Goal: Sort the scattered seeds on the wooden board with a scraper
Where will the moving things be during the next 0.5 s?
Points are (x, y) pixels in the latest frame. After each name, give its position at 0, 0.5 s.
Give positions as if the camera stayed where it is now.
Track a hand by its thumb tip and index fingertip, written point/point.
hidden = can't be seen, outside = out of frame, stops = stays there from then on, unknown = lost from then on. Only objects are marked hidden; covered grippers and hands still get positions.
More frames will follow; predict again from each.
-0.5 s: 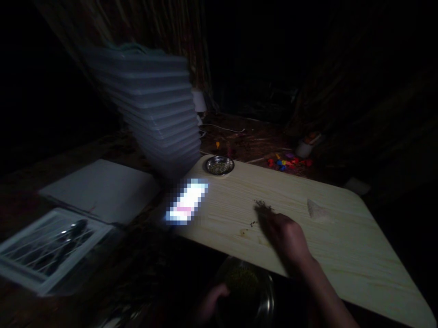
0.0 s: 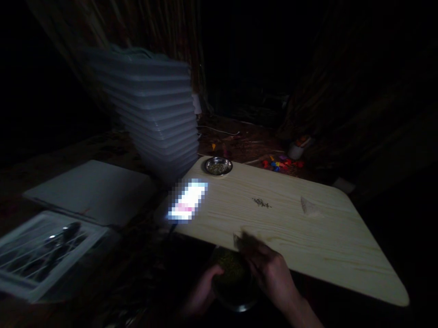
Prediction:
right hand: (251, 260)/(238, 245) (260, 266)/(250, 254)

